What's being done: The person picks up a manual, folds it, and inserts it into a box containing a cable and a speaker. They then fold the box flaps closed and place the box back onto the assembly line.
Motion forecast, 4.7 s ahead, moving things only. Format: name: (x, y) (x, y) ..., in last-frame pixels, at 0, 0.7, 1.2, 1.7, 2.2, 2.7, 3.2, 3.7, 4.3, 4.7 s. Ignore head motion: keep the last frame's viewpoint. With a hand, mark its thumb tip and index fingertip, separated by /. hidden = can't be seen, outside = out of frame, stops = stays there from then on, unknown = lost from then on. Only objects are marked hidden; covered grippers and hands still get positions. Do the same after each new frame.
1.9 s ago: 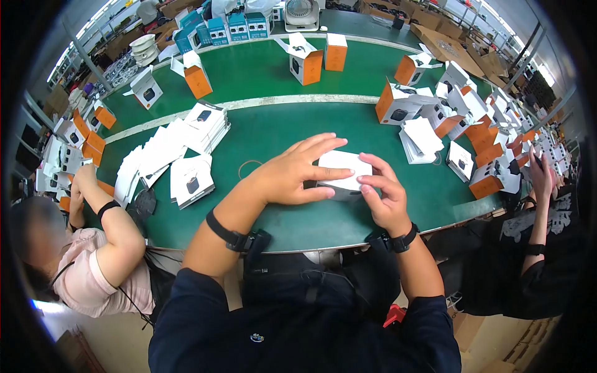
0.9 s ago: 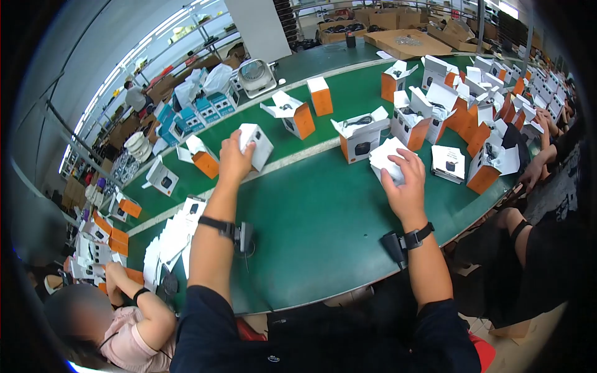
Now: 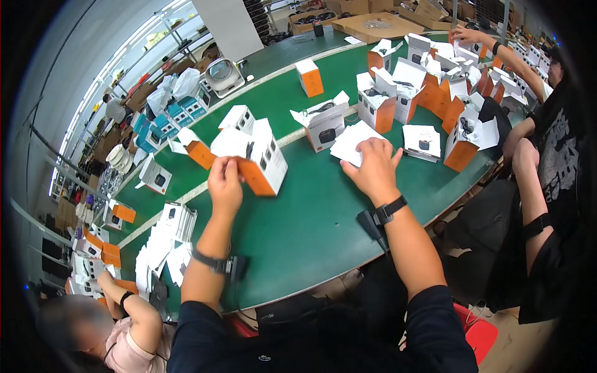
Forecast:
white and orange speaker box: (261, 163) (289, 222) (285, 224) (257, 241) (257, 241) (257, 241) (257, 241) (259, 241) (250, 240) (251, 237)
white paper manual: (354, 143) (351, 144) (349, 145) (379, 222) (319, 278) (294, 291) (301, 230) (258, 222) (245, 226) (246, 224)
left hand: (231, 159)/(237, 162) (233, 221)/(240, 224) (237, 222)/(242, 222) (302, 298)/(287, 259) (298, 282)/(286, 251) (266, 297)/(282, 285) (230, 266)/(229, 254) (255, 248)/(249, 235) (253, 254)/(246, 241) (255, 256)/(247, 240)
right hand: (346, 164)/(360, 151) (349, 147)/(354, 140) (346, 147)/(354, 146) (398, 215)/(382, 203) (322, 286)/(317, 272) (303, 287)/(301, 277) (311, 239)/(310, 233) (260, 216)/(255, 209) (255, 232)/(252, 229) (245, 224)/(250, 220)

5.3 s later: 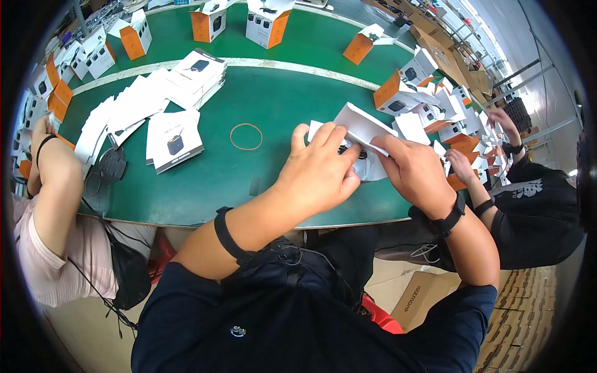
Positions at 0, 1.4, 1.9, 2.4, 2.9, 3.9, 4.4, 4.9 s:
white and orange speaker box: (364, 154) (363, 152) (362, 156) (361, 157) (355, 156) (343, 160) (360, 174) (368, 172)
white paper manual: (368, 145) (369, 145) (364, 146) (360, 142) (350, 143) hidden hidden hidden
left hand: (347, 171)/(356, 150) (348, 172)/(355, 151) (348, 175)/(353, 153) (349, 174)/(352, 155) (352, 171)/(350, 154) (292, 121)/(303, 90) (348, 168)/(362, 155) (345, 190)/(365, 171)
right hand: (384, 155)/(379, 144) (372, 149)/(378, 146) (370, 161)/(374, 156) (364, 147)/(369, 150) (356, 144)/(356, 141) (401, 172)/(397, 161) (373, 172)/(377, 153) (376, 194)/(379, 175)

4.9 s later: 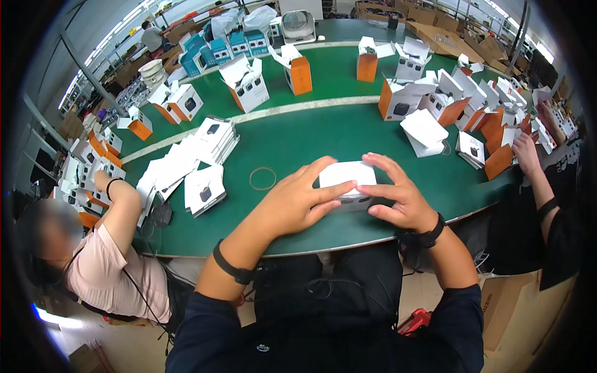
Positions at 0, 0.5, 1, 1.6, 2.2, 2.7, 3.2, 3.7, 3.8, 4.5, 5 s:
white and orange speaker box: (348, 185) (356, 70) (389, 79) (389, 79) (389, 79) (389, 79) (389, 79) (389, 79) (389, 79) hidden hidden
white and orange speaker box: (297, 73) (297, 73) (319, 75) (327, 155) (334, 165) (326, 168) (309, 173) (309, 173) (309, 173) (309, 173) (327, 169)
white paper manual: (424, 128) (421, 124) (424, 125) (422, 125) (420, 127) (419, 128) (437, 137) (360, 208) (361, 210) (373, 188) (330, 137)
left hand: (337, 207)/(352, 185) (345, 72)/(333, 60) (328, 57)/(326, 56) (301, 145)/(302, 137) (297, 171)/(297, 163) (296, 168)/(295, 163) (294, 190)/(300, 180) (346, 205)/(353, 198) (344, 207)/(356, 202) (334, 186)/(332, 174) (323, 166)/(323, 152)
right hand: (373, 205)/(366, 184) (416, 140)/(423, 132) (420, 141)/(426, 130) (421, 138)/(424, 130) (422, 147)/(430, 134) (427, 141)/(430, 139) (463, 148)/(451, 143) (376, 213)/(370, 201) (377, 211)/(368, 201) (391, 187)/(385, 183) (353, 136)/(349, 126)

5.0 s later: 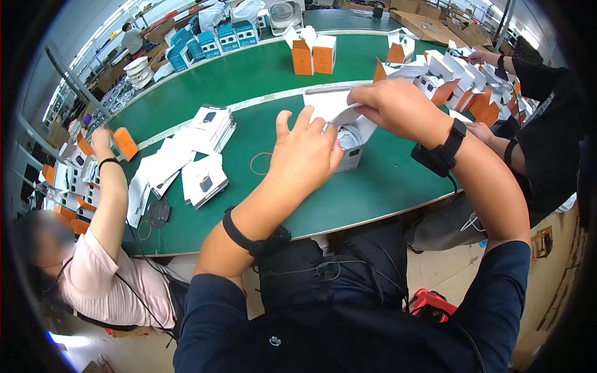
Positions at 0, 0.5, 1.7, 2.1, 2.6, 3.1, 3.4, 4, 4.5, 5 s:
white and orange speaker box: (343, 142) (337, 148) (346, 152) (351, 154) (353, 156) (351, 157) (344, 155) (349, 162) (345, 114) (325, 54)
white paper manual: (341, 112) (338, 121) (338, 128) (353, 127) (346, 133) hidden hidden hidden hidden hidden
white paper manual: hidden hidden (418, 108) (418, 108) (418, 108) (418, 108) (418, 108) (418, 108) (426, 103) (427, 100)
left hand: (333, 143)/(331, 130) (328, 150)/(328, 140) (330, 153)/(332, 142) (332, 155)/(335, 140) (332, 160)/(337, 142) (332, 158)/(336, 142) (298, 119)/(304, 99) (339, 166)/(352, 150) (329, 115)/(329, 90) (319, 57)/(321, 42)
right hand: (362, 111)/(358, 102) (356, 131)/(345, 123) (348, 126)/(352, 120) (359, 128)/(368, 123) (358, 136)/(364, 134) (347, 132)/(351, 131) (392, 126)/(386, 117) (370, 168)/(366, 152) (411, 121)/(418, 106) (418, 116)/(418, 119)

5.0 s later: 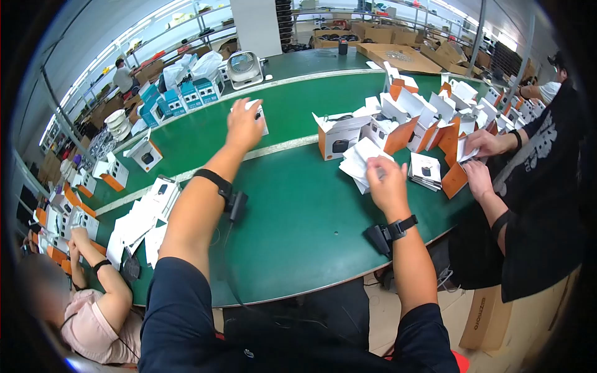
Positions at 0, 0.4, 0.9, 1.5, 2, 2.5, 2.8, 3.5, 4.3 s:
white and orange speaker box: (258, 118) (295, 123) (295, 123) (295, 123) (295, 123) (295, 123) (295, 123) (295, 123) hidden
white and orange speaker box: (145, 154) (145, 154) (145, 154) (197, 127) (251, 240) (239, 252) (239, 252) (239, 252) (245, 249)
white paper manual: (368, 157) (397, 148) (373, 166) (321, 231) (307, 258) (271, 337) (257, 312) (247, 320) (212, 245)
left hand: (258, 119)/(260, 102) (338, 132)/(337, 123) (194, 121)/(177, 110) (178, 116)/(182, 116) (218, 202)/(232, 198) (288, 322)/(283, 296) (270, 304)/(276, 280) (262, 306)/(266, 295) (232, 254)/(233, 239)
right hand: (364, 172)/(366, 174) (419, 155)/(412, 153) (411, 158)/(402, 162) (339, 216)/(332, 202) (333, 280)/(316, 242) (315, 315)/(307, 307) (293, 293)/(287, 281) (278, 298)/(277, 289) (239, 228)/(235, 215)

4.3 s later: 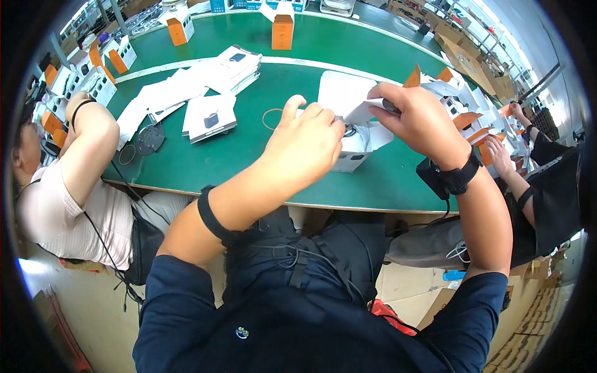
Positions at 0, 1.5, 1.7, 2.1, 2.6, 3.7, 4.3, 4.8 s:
white and orange speaker box: (350, 140) (342, 135) (342, 139) (345, 143) (352, 134) (376, 43) (415, 48) (415, 48)
white and orange speaker box: (282, 30) (282, 30) (282, 30) (282, 30) (282, 30) (282, 30) (445, 58) (398, 69)
left hand: (332, 140)/(338, 126) (276, 122)/(280, 90) (328, 118)/(334, 97) (335, 145)/(351, 133) (336, 149)/(357, 124) (357, 39)/(358, 28) (413, 38)/(409, 40) (342, 46)/(348, 45)
right hand: (375, 113)/(374, 100) (406, 122)/(400, 104) (364, 125)/(358, 110) (366, 155)/(360, 140) (364, 156)/(360, 140) (419, 113)/(429, 100) (424, 111)/(428, 100) (419, 127)/(429, 121)

